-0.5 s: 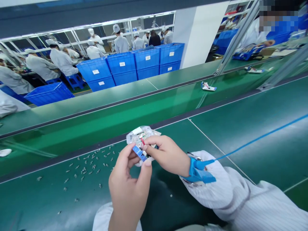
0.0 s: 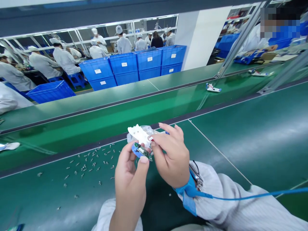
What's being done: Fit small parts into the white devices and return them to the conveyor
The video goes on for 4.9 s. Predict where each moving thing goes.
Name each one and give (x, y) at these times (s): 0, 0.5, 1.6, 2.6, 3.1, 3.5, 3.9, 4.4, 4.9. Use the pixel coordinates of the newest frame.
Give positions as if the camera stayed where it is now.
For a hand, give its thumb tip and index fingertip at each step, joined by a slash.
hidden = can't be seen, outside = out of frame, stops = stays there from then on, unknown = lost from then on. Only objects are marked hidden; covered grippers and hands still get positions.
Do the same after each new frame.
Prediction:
white device with blue display and wires: (143, 140) (153, 168) (153, 177) (151, 174) (143, 164) (145, 161) (145, 169) (150, 170) (151, 176)
left hand: (145, 151)/(140, 141) (142, 158)/(140, 145) (150, 176)/(146, 148) (152, 174)/(144, 152) (145, 164)/(136, 147) (145, 162)/(137, 148) (145, 169)/(137, 149) (150, 172)/(141, 151) (152, 177)/(148, 153)
right hand: (156, 140)/(148, 144) (152, 153)/(154, 167) (158, 165)/(176, 176) (158, 163)/(166, 179) (150, 159)/(153, 174) (151, 160)/(151, 175) (152, 164)/(151, 178) (155, 163)/(152, 172) (156, 165)/(162, 182)

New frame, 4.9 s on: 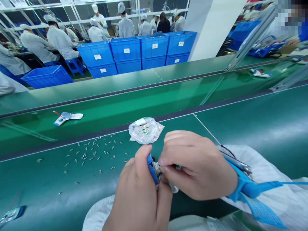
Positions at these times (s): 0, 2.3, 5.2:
white device with blue display and wires: (156, 171) (175, 178) (156, 157)
left hand: (157, 171)/(153, 146) (167, 180)/(165, 152) (134, 151)/(140, 148)
right hand: (164, 159)/(170, 177) (174, 175)/(183, 186) (163, 175)/(158, 160)

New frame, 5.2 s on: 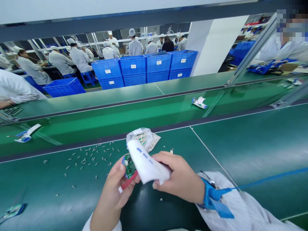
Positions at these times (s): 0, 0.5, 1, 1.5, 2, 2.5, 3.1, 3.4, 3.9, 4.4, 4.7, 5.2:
white device with blue display and wires: (145, 165) (142, 177) (142, 178) (137, 178) (142, 180) (150, 185) (146, 183) (146, 186) hidden (142, 200) (141, 199) (140, 194)
left hand: (127, 158)/(133, 156) (145, 179)/(132, 165) (143, 178)/(133, 165) (128, 163)/(131, 163) (125, 168)/(131, 158) (130, 178)/(139, 165) (134, 181)/(142, 164) (130, 185)/(138, 164) (132, 193)/(135, 170) (137, 208)/(133, 174) (142, 204)/(138, 176) (146, 197)/(141, 177)
right hand: (150, 183)/(147, 168) (142, 172)/(138, 171) (137, 172)/(141, 177) (136, 175)/(131, 178) (151, 165)/(150, 180) (160, 179)/(165, 197) (163, 178)/(169, 194) (164, 182)/(170, 200) (166, 192)/(170, 212) (155, 183)/(158, 204) (151, 184)/(161, 203) (152, 183)/(170, 200)

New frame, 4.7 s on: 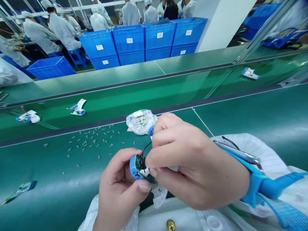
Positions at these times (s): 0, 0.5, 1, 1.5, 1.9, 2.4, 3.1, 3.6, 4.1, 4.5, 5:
white device with blue display and wires: (149, 176) (147, 172) (142, 169) (147, 171) (148, 157) (142, 157) (172, 104) (177, 79) stops
white device with blue display and wires: (77, 108) (77, 108) (77, 108) (77, 108) (77, 108) (77, 108) (77, 108) (77, 108) (105, 84) hidden (162, 143)
left hand: (146, 180)/(140, 154) (151, 173)/(144, 155) (148, 168)/(134, 140) (157, 173)/(144, 148) (147, 159)/(139, 140) (141, 160)/(137, 144) (138, 153)/(131, 137) (133, 138)/(132, 141) (132, 137)/(133, 141) (124, 136)/(126, 138) (133, 144)/(140, 134)
right hand: (156, 161)/(166, 178) (156, 160)/(176, 175) (149, 158)/(170, 173) (155, 159)/(176, 176) (154, 149)/(155, 162) (153, 154)/(157, 171) (176, 90)/(173, 91) (146, 97)/(147, 98) (128, 105)/(129, 102) (138, 94)/(142, 92) (173, 113)/(167, 117)

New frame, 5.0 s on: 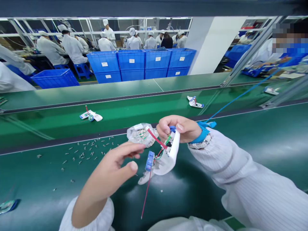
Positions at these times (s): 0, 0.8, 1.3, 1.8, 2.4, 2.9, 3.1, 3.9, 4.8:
white device with blue display and wires: hidden (162, 183) (150, 183) (152, 178) (144, 168) (154, 171) (160, 180) (167, 178) (166, 180)
left hand: (139, 158)/(144, 148) (151, 168)/(146, 160) (140, 166)/(131, 155) (141, 167)/(131, 158) (135, 162)/(125, 155) (142, 166)/(133, 155) (143, 170)/(136, 157) (146, 175)/(140, 158) (156, 183)/(149, 162)
right hand: (175, 130)/(169, 133) (167, 180)/(167, 173) (151, 155)/(149, 156) (142, 152)/(145, 157) (142, 153)/(141, 163) (148, 159)/(158, 174) (152, 166)/(167, 179) (157, 167)/(177, 172) (162, 177)/(185, 184)

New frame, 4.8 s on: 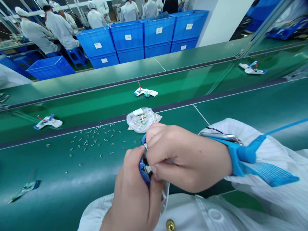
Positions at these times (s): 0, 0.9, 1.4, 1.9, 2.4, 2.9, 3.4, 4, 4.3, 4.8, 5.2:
white device with blue display and wires: hidden (171, 114) (199, 62) stops
white device with blue display and wires: (146, 92) (146, 92) (159, 84) (159, 81) (136, 112) (133, 133) (145, 170) (142, 158) (137, 155) (146, 166) (158, 162)
left hand: (153, 167)/(145, 147) (148, 158)/(142, 141) unknown
right hand: (158, 161)/(183, 168) (172, 98)/(172, 103) (164, 89)/(166, 87) (160, 92)/(160, 95) (152, 134)/(155, 137) (149, 151)/(149, 140) (139, 155)/(141, 159) (149, 151)/(141, 161) (146, 161)/(146, 169) (148, 162)/(152, 169) (150, 148)/(157, 158)

